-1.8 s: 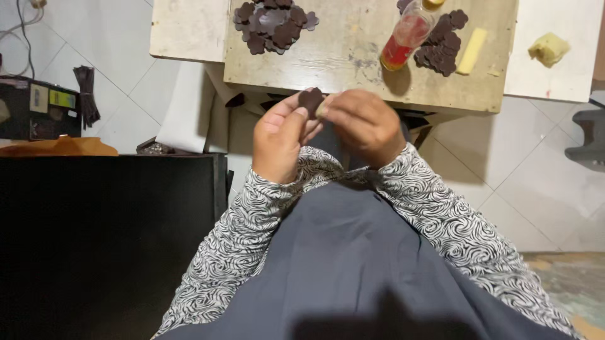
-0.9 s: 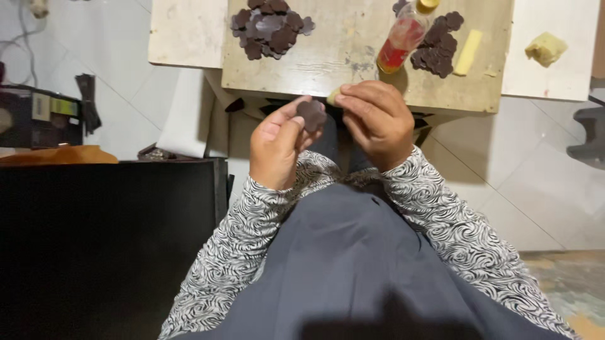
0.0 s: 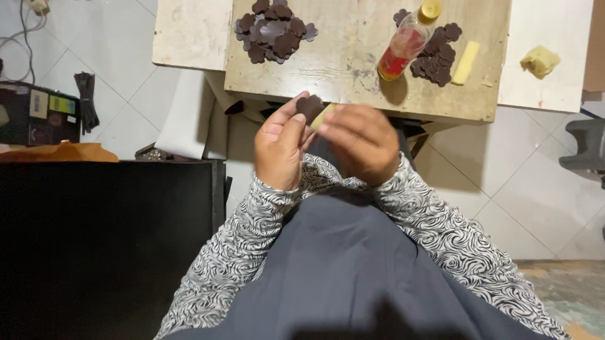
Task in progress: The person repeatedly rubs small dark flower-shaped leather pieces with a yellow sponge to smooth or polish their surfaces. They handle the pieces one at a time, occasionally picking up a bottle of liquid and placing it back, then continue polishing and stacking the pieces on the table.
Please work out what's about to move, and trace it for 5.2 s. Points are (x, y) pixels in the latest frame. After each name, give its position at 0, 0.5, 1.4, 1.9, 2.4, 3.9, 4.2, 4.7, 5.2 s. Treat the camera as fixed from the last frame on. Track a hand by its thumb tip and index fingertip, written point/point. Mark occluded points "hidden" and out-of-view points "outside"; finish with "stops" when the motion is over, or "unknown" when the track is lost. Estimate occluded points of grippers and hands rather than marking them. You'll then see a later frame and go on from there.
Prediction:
small yellow sponge: (321, 117) (318, 114) (332, 100) (324, 125) (342, 107) (340, 106) (326, 115) (337, 115) (324, 130)
dark leather flower piece: (309, 108) (312, 106) (317, 117) (318, 119) (320, 122) (317, 126) (321, 131) (314, 127) (316, 125)
left hand: (299, 116)/(307, 95) (302, 114)/(311, 93) (306, 121)/(318, 105) (312, 127)/(303, 92) (315, 128)/(322, 110) (309, 136)/(321, 114) (313, 139)/(323, 118) (301, 135)/(315, 115) (304, 126)/(321, 116)
right hand: (330, 136)/(326, 128) (324, 130)/(322, 119) (343, 114)/(340, 98) (337, 133)/(330, 119) (352, 106)/(349, 92) (354, 119)/(350, 102) (339, 128)/(330, 115) (345, 127)/(341, 113) (327, 145)/(327, 133)

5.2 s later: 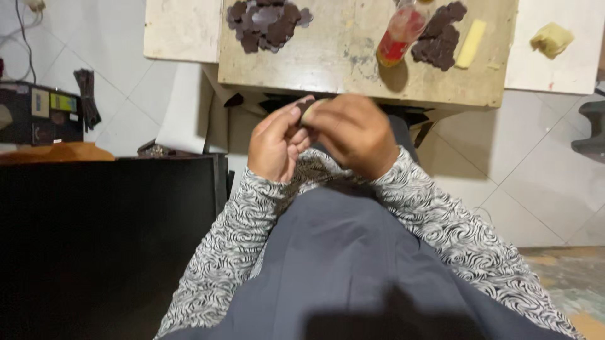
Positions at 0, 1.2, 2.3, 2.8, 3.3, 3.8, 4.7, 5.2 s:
small yellow sponge: (309, 113) (366, 127) (367, 124) (369, 121) (379, 116) (382, 114) (372, 81) (356, 88)
clear bottle with red label: (402, 32) (402, 32) outside outside stops
dark leather flower piece: hidden hidden hidden hidden (417, 53) (367, 62) (328, 86) (330, 90)
left hand: (291, 111)/(309, 101) (322, 94)/(312, 85) (343, 3)/outside (389, 55)/(382, 53) (415, 54)/(404, 51) (369, 57)/(361, 55) (323, 98)/(331, 78) (321, 100)/(335, 88)
right hand: (313, 128)/(312, 116) (371, 122)/(366, 113) (372, 121)/(367, 113) (375, 118)/(369, 111) (383, 111)/(378, 103) (390, 108)/(390, 108) (375, 85)/(370, 69) (363, 97)/(357, 79)

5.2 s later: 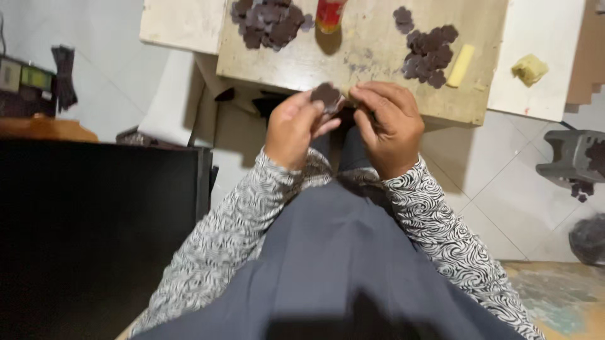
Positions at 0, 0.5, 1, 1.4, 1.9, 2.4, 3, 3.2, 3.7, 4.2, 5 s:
small yellow sponge: (354, 96) (328, 103) (334, 102) (347, 109) (323, 99) (334, 101) (346, 102) (324, 120) (327, 103) (335, 105) (349, 92)
dark leather flower piece: (326, 96) (327, 92) (325, 95) (339, 99) hidden hidden (322, 109) (325, 102) (326, 116) (317, 105) (329, 107)
left hand: (318, 105)/(331, 95) (320, 88)/(333, 93) (318, 99)/(331, 95) (319, 112)/(331, 97) (323, 112)/(336, 98) (324, 113)/(337, 96) (309, 112)/(321, 98) (315, 106)/(326, 88) (319, 114)/(332, 101) (305, 109)/(315, 93) (324, 114)/(335, 100)
right hand: (359, 105)/(356, 88) (334, 125)/(329, 114) (340, 118)/(338, 107) (355, 112)/(358, 90) (341, 120)/(334, 107) (339, 122)/(330, 107) (352, 112)/(348, 99) (332, 142)/(325, 130) (337, 119)/(332, 106) (342, 120)/(337, 109) (361, 103)/(362, 84)

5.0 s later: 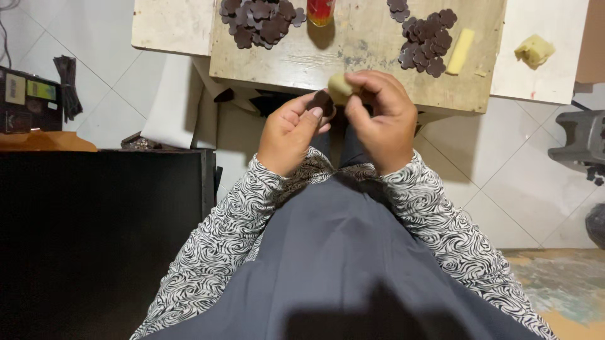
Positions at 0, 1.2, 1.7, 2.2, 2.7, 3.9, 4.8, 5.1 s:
small yellow sponge: (339, 88) (313, 111) (318, 114) (319, 101) (340, 90) (330, 103) (332, 114) (336, 105)
left hand: (317, 111)/(327, 96) (302, 106)/(321, 101) (296, 106)/(314, 101) (304, 109)/(319, 103) (304, 110)/(319, 100) (297, 104)/(311, 94) (317, 115)/(312, 90) (314, 109)/(314, 101)
right hand: (352, 98)/(352, 78) (316, 130)/(314, 116) (322, 132)/(315, 123) (329, 108)/(321, 95) (353, 92)/(351, 74) (342, 119)/(339, 100) (336, 122)/(334, 104) (338, 114)/(336, 98)

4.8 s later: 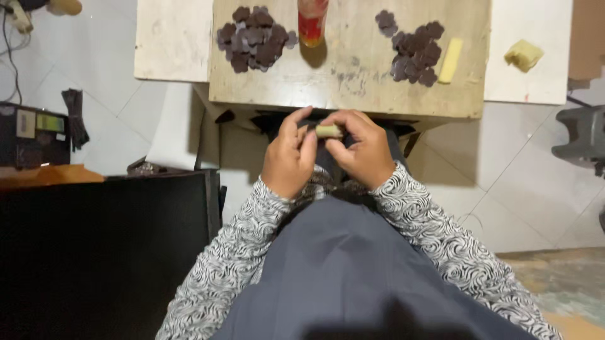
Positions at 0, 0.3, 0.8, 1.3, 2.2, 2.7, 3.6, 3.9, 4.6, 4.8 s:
small yellow sponge: (328, 131) (332, 121) (353, 65) outside outside hidden hidden hidden outside outside
clear bottle with red label: (312, 19) (312, 19) (312, 19) (297, 4) (313, 22) (351, 54) (393, 141) (398, 137) (341, 24) outside
dark leather flower piece: (311, 120) (312, 119) (315, 117) (322, 115) (315, 115) (300, 118) (313, 113) (317, 116) (322, 113) (323, 113)
left hand: (314, 133)/(308, 110) (311, 127)/(311, 119) (312, 118)/(313, 115) (321, 115)/(322, 111) (319, 111)/(320, 105) (318, 106)/(320, 99) (322, 104)/(323, 98) (322, 109)/(322, 103) (327, 109)/(329, 104) (327, 110)/(329, 105)
right hand: (333, 139)/(329, 121) (334, 130)/(332, 115) (355, 74)/(355, 56) outside outside (405, 41)/(393, 47) (388, 102)/(368, 98) (396, 100)/(377, 94) outside outside

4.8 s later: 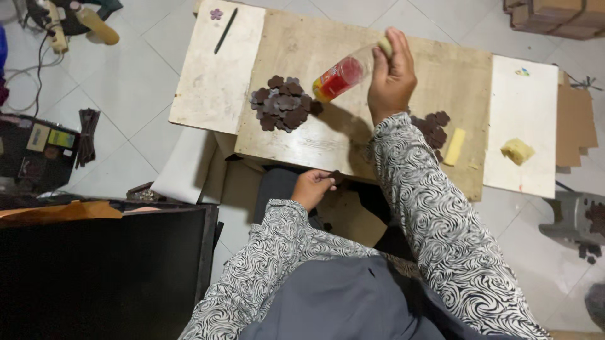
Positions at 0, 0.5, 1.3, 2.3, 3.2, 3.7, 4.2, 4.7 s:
small yellow sponge: (386, 46) (382, 108) (378, 180) (372, 200) (362, 207) (360, 204) (374, 196) (367, 194)
clear bottle with red label: (346, 74) (317, 74) (334, 96) stops
dark leather flower piece: (336, 177) (337, 178) (332, 176) (366, 186) (361, 187) (348, 194) (350, 195) (355, 202)
left hand: (340, 175)/(342, 171) (339, 175)/(340, 173) (330, 176)/(328, 177) (363, 200)/(376, 188) (353, 192)/(367, 178) (342, 199)/(361, 187) (340, 199)/(351, 185) (348, 202)/(362, 187)
right hand: (379, 46)/(390, 23) (325, 59)/(323, 44) (386, 178)/(382, 178) (379, 212)/(381, 200) (366, 220)/(368, 209) (360, 214)/(362, 208) (375, 205)/(377, 196) (374, 205)/(371, 195)

